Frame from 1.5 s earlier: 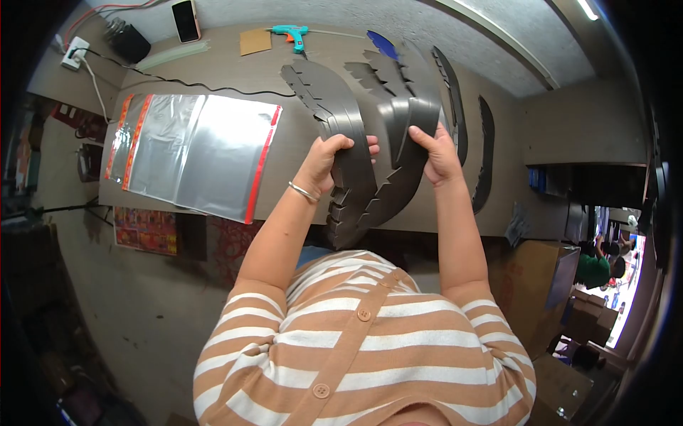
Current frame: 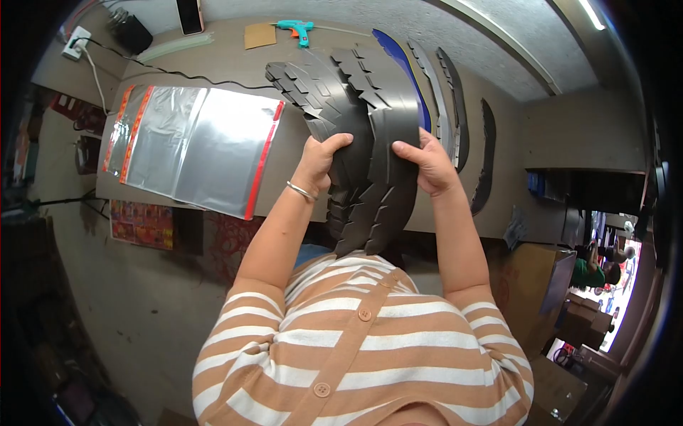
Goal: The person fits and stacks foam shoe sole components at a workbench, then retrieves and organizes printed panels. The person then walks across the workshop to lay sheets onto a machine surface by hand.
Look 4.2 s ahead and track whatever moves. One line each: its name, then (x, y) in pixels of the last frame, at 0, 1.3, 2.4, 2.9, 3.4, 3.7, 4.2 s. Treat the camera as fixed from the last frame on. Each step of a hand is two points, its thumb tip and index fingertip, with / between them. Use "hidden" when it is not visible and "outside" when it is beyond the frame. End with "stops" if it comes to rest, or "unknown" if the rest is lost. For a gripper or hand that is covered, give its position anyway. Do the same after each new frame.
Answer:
stack of dark notched foam pieces: (393, 144) (395, 137) (417, 147) (395, 156) (404, 157) (398, 150) (408, 149)
left hand: (350, 135)/(354, 127) (370, 139)/(365, 128) (352, 138)/(359, 124) (369, 136)/(370, 130) (361, 135)/(360, 125) (360, 131)/(369, 132) (359, 134)/(362, 125)
right hand: (397, 144)/(392, 125) (397, 142)/(397, 125) (420, 134)/(415, 120) (395, 145)/(395, 119) (410, 148)/(401, 129) (406, 138)/(408, 118) (416, 138)/(414, 117)

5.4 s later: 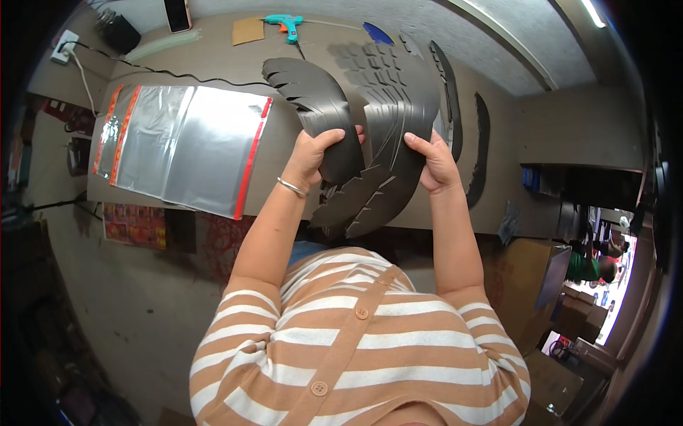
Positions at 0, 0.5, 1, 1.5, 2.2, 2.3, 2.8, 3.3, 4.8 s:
stack of dark notched foam pieces: (339, 154) (340, 159) (277, 162) (284, 164) (365, 128) (359, 129) (323, 148) (444, 143) hidden
stack of dark notched foam pieces: (397, 145) (382, 149) (372, 139) (380, 130) (399, 128) (383, 133) (366, 138) (421, 214) (421, 214)
left hand: (346, 134)/(352, 120) (349, 126)/(357, 129) (279, 136)/(285, 133) (288, 137)/(293, 135) (383, 151)/(380, 139) (376, 150)/(374, 140) (330, 125)/(331, 123) (459, 158)/(456, 142) (422, 164)/(406, 154)
right hand: (409, 136)/(406, 116) (389, 148)/(391, 122) (384, 150)/(384, 131) (392, 145)/(392, 130) (404, 109)/(395, 94) (383, 116)/(382, 103) (360, 135)/(380, 107) (425, 204)/(454, 180) (625, 136)/(631, 139)

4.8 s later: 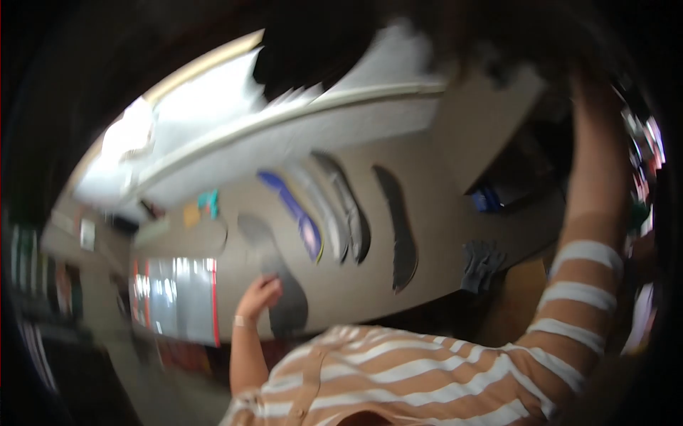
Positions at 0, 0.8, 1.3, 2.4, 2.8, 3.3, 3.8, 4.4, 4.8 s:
stack of dark notched foam pieces: (272, 268) (267, 271) (255, 272) (249, 274) (236, 267) (240, 274) (236, 280) (229, 282) (225, 282)
left hand: (277, 282)/(278, 276) (268, 293)/(263, 287) (273, 306)/(266, 291) (262, 299)/(264, 282) (245, 249)/(246, 229) (258, 273)/(276, 254) (263, 282)/(262, 263) (266, 288)/(264, 278) (265, 288)/(264, 278)
right hand: (508, 48)/(521, 39) (299, 288)/(303, 277) (273, 283)/(279, 263) (279, 288)/(288, 263) (274, 280)/(292, 260) (272, 299)/(280, 266) (296, 289)/(289, 270) (288, 291)/(288, 282) (287, 290)/(286, 282)

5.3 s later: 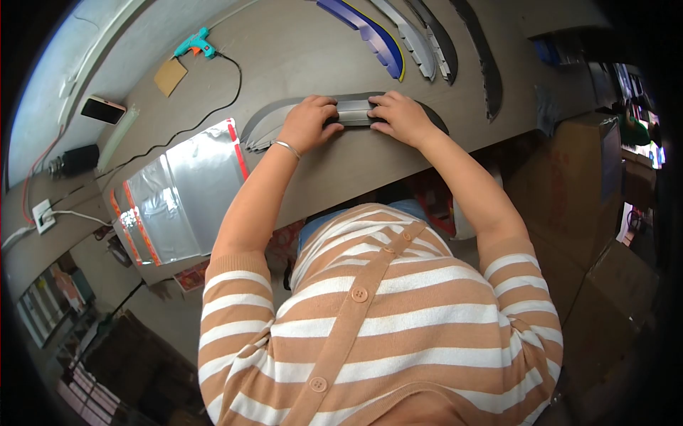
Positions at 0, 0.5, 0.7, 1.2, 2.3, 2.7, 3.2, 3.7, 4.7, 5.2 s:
dark foam piece with folded tabs: (353, 113) (353, 114) (351, 110) (344, 105) (344, 121) (342, 121) (346, 116) (352, 110) (346, 135) (353, 124)
left hand: (339, 126)/(334, 117) (338, 121)/(335, 112) (340, 114)/(337, 101) (336, 115)/(320, 92) (319, 127)/(319, 117) (321, 122)/(315, 120) (319, 114)/(317, 90) (342, 123)/(340, 92) (328, 148)/(317, 143) (343, 128)/(338, 110)
right hand: (377, 125)/(375, 114) (365, 122)/(369, 112) (362, 118)/(370, 108) (365, 118)/(376, 105) (374, 122)/(369, 114) (363, 123)/(367, 113) (368, 126)/(367, 116) (372, 116)/(372, 114) (365, 140)/(360, 128) (361, 141)/(364, 122)

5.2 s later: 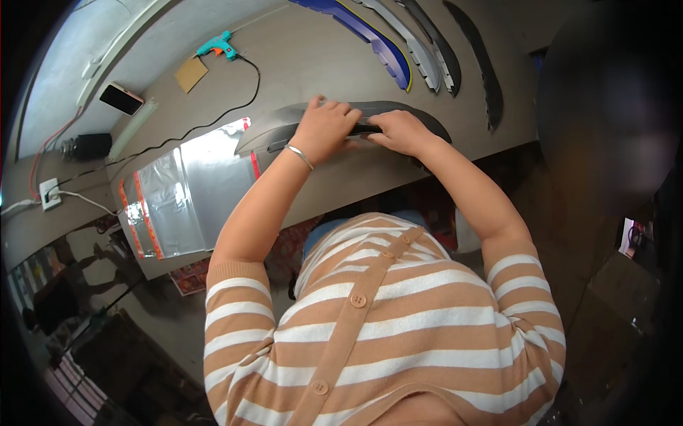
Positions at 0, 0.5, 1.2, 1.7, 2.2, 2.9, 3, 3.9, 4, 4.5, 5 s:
dark foam piece with folded tabs: (363, 127) (376, 128) (371, 133) (380, 140) (386, 131) (368, 117) (349, 121) (372, 144) (379, 148) (392, 153) (386, 149)
left hand: (354, 129)/(350, 112) (370, 148)/(363, 115) (375, 140)/(368, 138) (376, 149)/(368, 153) (390, 147)/(375, 132) (414, 131)/(397, 120) (417, 134)/(401, 122) (364, 166)/(355, 130) (361, 165)/(351, 139) (365, 162)/(346, 165) (348, 162)/(329, 149)
right hand: (369, 143)/(373, 126) (388, 150)/(387, 109) (383, 150)/(394, 141) (404, 156)/(416, 146) (408, 151)/(413, 137) (424, 138)/(435, 129) (417, 135)/(424, 120) (375, 161)/(375, 133) (374, 160)/(376, 137) (384, 158)/(394, 148) (377, 159)/(389, 146)

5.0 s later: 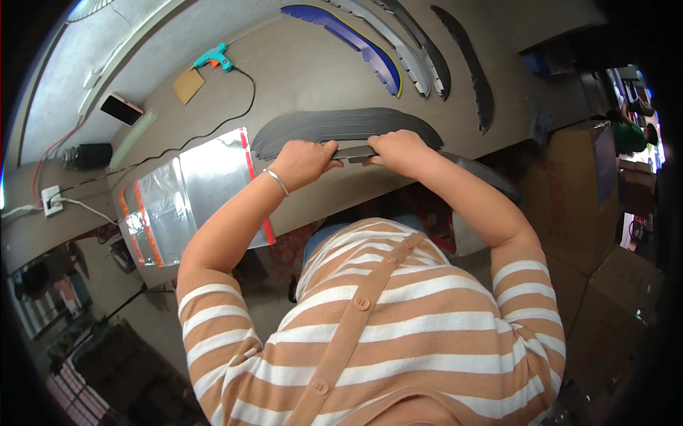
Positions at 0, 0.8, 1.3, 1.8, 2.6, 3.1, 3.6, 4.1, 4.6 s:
stack of dark notched foam pieces: (348, 122) (348, 122) (348, 122) (345, 139) (385, 137) (441, 94) (441, 34) stops
dark foam piece with folded tabs: (379, 153) (375, 133) (415, 31) stops
narrow black curved foam piece: (475, 64) (475, 64) (475, 64) (475, 64) (485, 69) (515, 89) (536, 99) (496, 68) (479, 55)
left hand: (340, 167)/(322, 155) (344, 136)/(333, 124) (350, 136)/(351, 95) (348, 135)/(355, 101) (384, 136)/(391, 108) (451, 94)/(470, 83) (438, 20)/(450, 23) (452, 31)/(456, 29) (246, 190)/(236, 182)
right hand: (369, 163)/(380, 150) (416, 167)/(409, 134) (411, 29)/(407, 15) (430, 27)/(436, 14) (480, 75)/(492, 65) (513, 95)/(516, 86) (531, 109)/(537, 101) (492, 76)/(501, 67) (422, 85)/(417, 78)

